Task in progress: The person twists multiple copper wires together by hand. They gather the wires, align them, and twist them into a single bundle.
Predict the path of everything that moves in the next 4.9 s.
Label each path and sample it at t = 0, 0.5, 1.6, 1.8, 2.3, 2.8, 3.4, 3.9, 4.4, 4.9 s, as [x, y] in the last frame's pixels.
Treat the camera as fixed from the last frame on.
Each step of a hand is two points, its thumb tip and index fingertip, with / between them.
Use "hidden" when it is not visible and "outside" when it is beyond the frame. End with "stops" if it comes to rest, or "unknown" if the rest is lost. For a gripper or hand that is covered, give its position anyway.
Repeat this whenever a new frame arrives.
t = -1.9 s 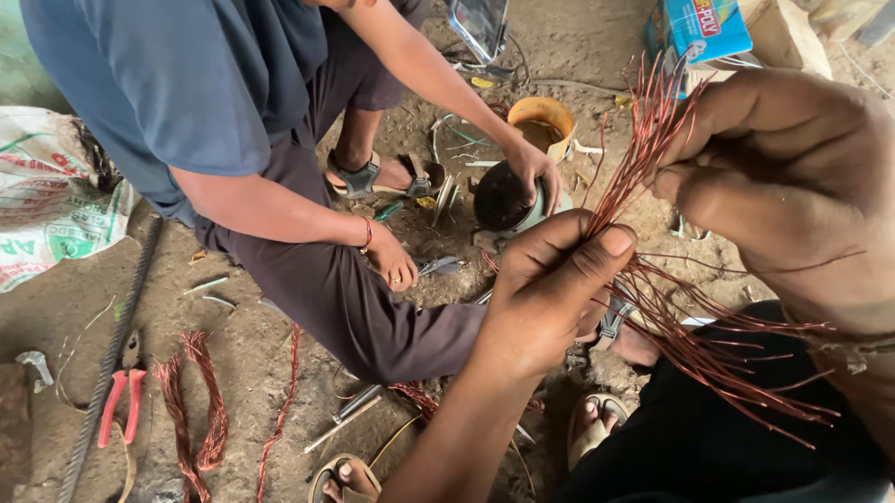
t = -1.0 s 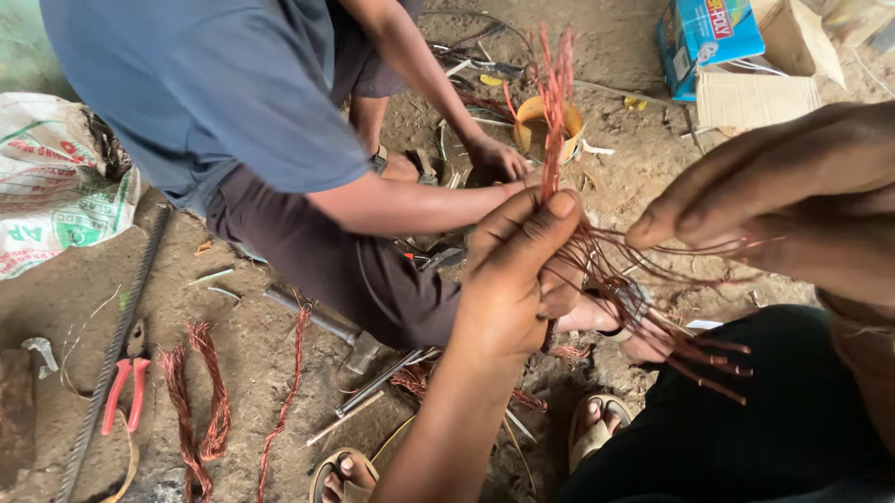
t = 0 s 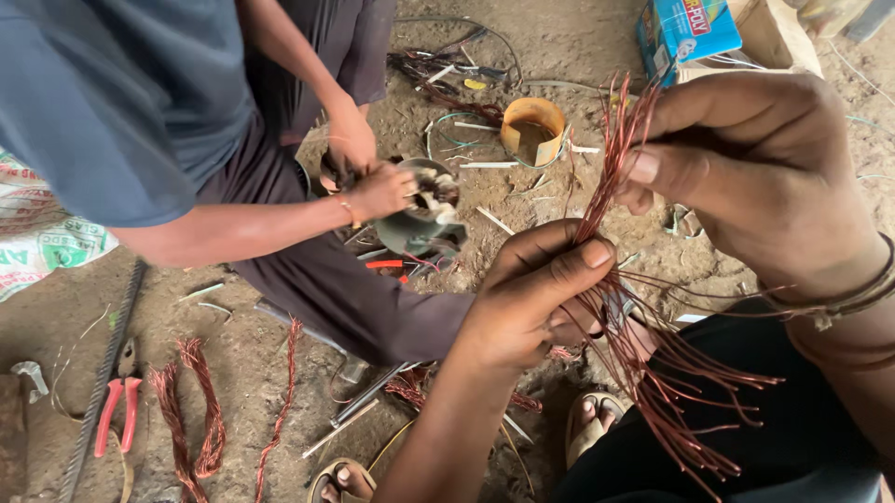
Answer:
bundle of copper wires: [598, 274] [598, 275] [570, 258] [569, 256] [580, 265] [585, 257] [580, 253] [559, 239] [560, 242] [588, 265]
left hand: [597, 253]/[602, 262] [593, 252]/[604, 259] [556, 229]/[564, 251] [554, 227]/[561, 249] [572, 235]/[579, 258] [571, 231]/[582, 249] [564, 225]/[573, 246] [540, 208]/[565, 227] [559, 216]/[561, 228] [591, 237]/[593, 250]
right hand: [644, 163]/[641, 154] [657, 149]/[655, 137] [690, 129]/[698, 126] [685, 122]/[696, 116] [663, 123]/[672, 84] [641, 141]/[651, 60] [633, 151]/[642, 77] [676, 228]/[684, 195] [704, 169]/[674, 154] [655, 130]/[633, 121]

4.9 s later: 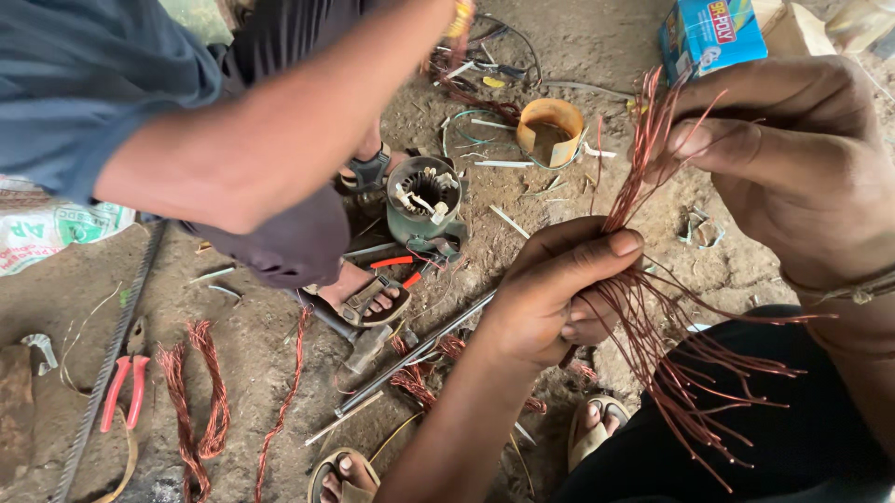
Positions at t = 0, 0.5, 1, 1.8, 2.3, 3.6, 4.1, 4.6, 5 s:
bundle of copper wires: [618, 271] [596, 260] [586, 248] [573, 237] [596, 257] [598, 251] [607, 260] [585, 248] [604, 277]
left hand: [622, 243]/[623, 256] [593, 225]/[591, 246] [590, 218]/[588, 232] [565, 207]/[584, 232] [591, 229]/[591, 247] [592, 221]/[602, 233] [608, 234]/[615, 251] [586, 220]/[591, 225] [607, 247]/[608, 267]
right hand: [700, 138]/[676, 128] [708, 137]/[691, 136] [765, 120]/[678, 132] [719, 233]/[697, 239] [667, 168]/[657, 161] [764, 115]/[747, 135] [680, 131]/[662, 139] [699, 179]/[672, 180] [682, 120]/[655, 120]

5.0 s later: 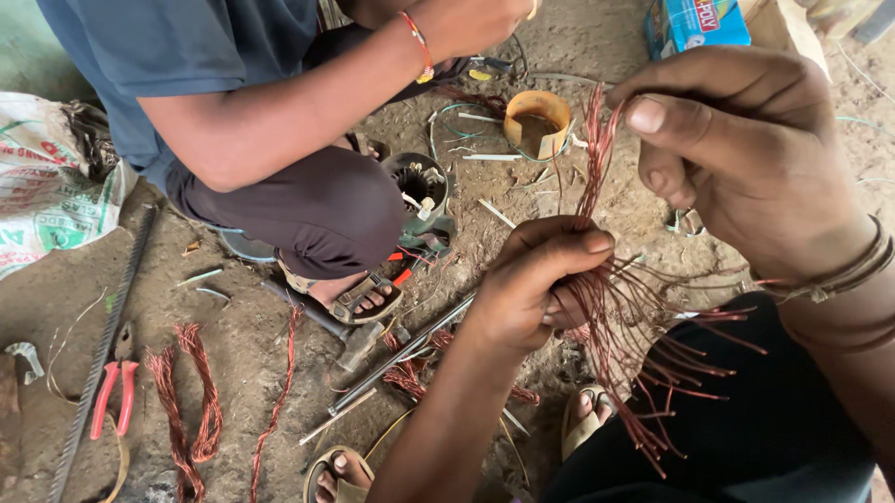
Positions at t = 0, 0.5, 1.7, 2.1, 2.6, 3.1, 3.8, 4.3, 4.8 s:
bundle of copper wires: [587, 271] [588, 269] [568, 236] [558, 237] [583, 252] [583, 249] [588, 245] stops
left hand: [590, 240]/[592, 261] [588, 242]/[580, 269] [557, 211]/[569, 228] [556, 213]/[557, 222] [581, 228]/[584, 245] [578, 222]/[584, 241] [592, 220]/[598, 236] [590, 219]/[601, 228] [581, 215]/[594, 230]
right hand: [660, 111]/[634, 111] [651, 122]/[632, 126] [698, 126]/[693, 134] [692, 189]/[664, 181] [608, 181]/[603, 173] [645, 230]/[644, 227] [648, 131]/[650, 130] [676, 129]/[674, 140] [699, 138]/[703, 144]

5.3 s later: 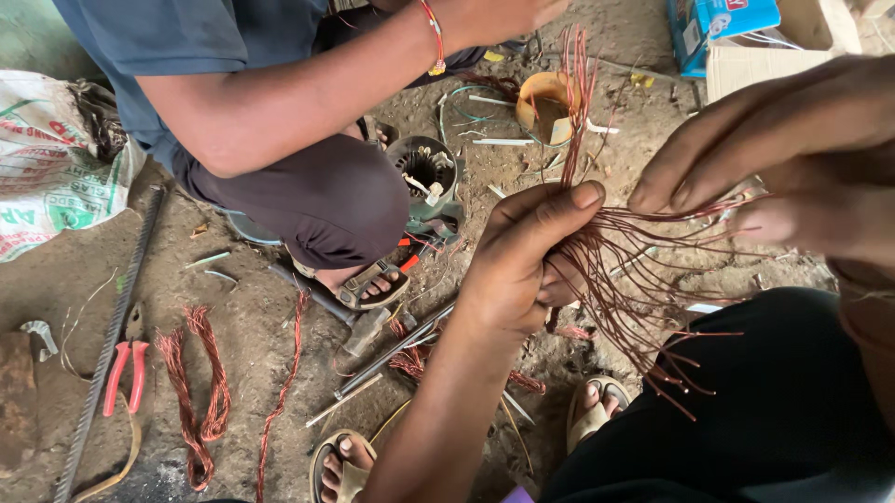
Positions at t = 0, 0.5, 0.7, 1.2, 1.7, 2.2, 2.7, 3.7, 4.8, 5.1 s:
bundle of copper wires: [582, 224] [600, 238] [597, 234] [615, 251] [616, 253] [609, 243] [615, 238] [631, 236] [620, 233] [624, 245]
left hand: [581, 194]/[590, 212] [597, 207]/[607, 224] [595, 203]/[604, 228] [618, 226]/[621, 245] [618, 225]/[624, 253] [612, 216]/[617, 246] [621, 214]/[625, 234] [642, 212]/[648, 230] [609, 207]/[628, 234] [626, 214]/[634, 241]
right hand: [703, 207]/[683, 194] [705, 146]/[693, 151] [710, 180]/[698, 172] [774, 150]/[671, 196] [662, 182]/[661, 162] [672, 163]/[677, 155] [653, 175]/[665, 144] [692, 171]/[703, 148] [740, 170]/[702, 150] [708, 125]/[681, 127]

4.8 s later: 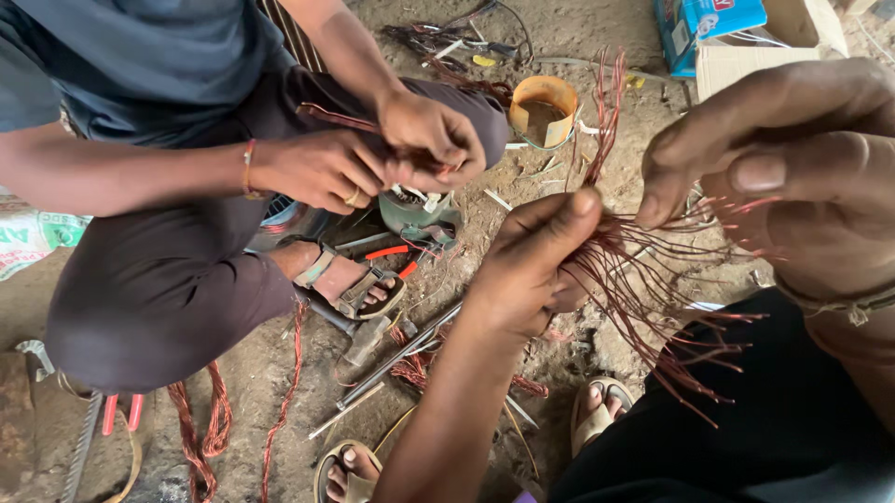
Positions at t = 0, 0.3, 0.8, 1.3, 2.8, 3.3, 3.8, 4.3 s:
left hand: [588, 205]/[609, 231] [605, 211]/[615, 237] [602, 210]/[617, 241] [614, 209]/[624, 238] [589, 204]/[602, 234] [597, 206]/[603, 230] [594, 206]/[598, 232] [585, 202]/[592, 228]
right hand: [694, 161]/[659, 145] [672, 122]/[648, 125] [709, 109]/[680, 109] [698, 134]/[669, 123] [690, 135]/[680, 139] [682, 110]/[671, 108] [661, 112]/[651, 106] [683, 121]/[672, 121]

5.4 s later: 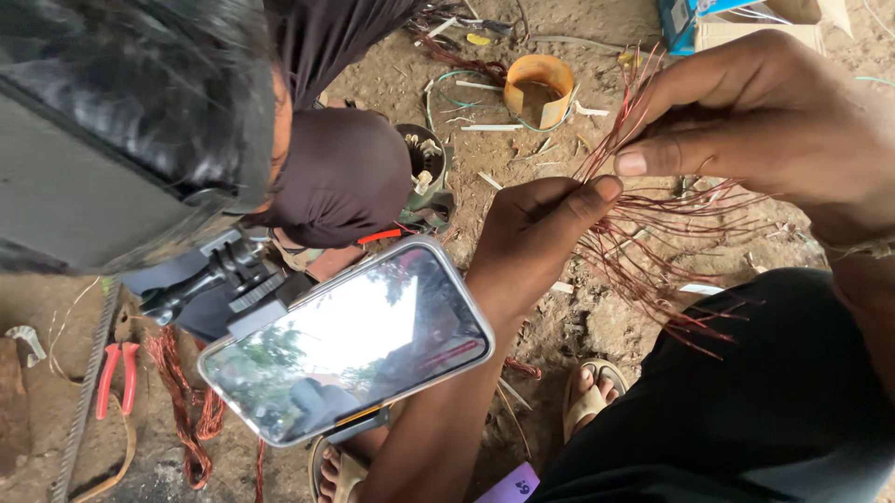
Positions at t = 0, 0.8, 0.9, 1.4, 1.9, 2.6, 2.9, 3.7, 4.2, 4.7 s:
bundle of copper wires: [604, 210] [620, 148] [621, 146] [624, 161] [613, 181] [604, 195] [592, 189] [581, 190] [610, 199] [612, 192]
left hand: [607, 195]/[607, 217] [622, 114]/[621, 151] [628, 105]/[618, 156] [627, 134]/[621, 174] [607, 150]/[624, 176] [615, 171]/[623, 179] [597, 169]/[607, 179] [580, 168]/[591, 176] [610, 185]/[617, 193] [619, 185]/[611, 217]
right hand: [643, 161]/[625, 148] [694, 37]/[672, 38] [695, 27]/[674, 38] [704, 49]/[694, 34] [724, 126]/[711, 125] [645, 112]/[649, 66] [673, 138]/[677, 119] [694, 208]/[690, 202] [635, 146]/[631, 129] [637, 136]/[636, 116]

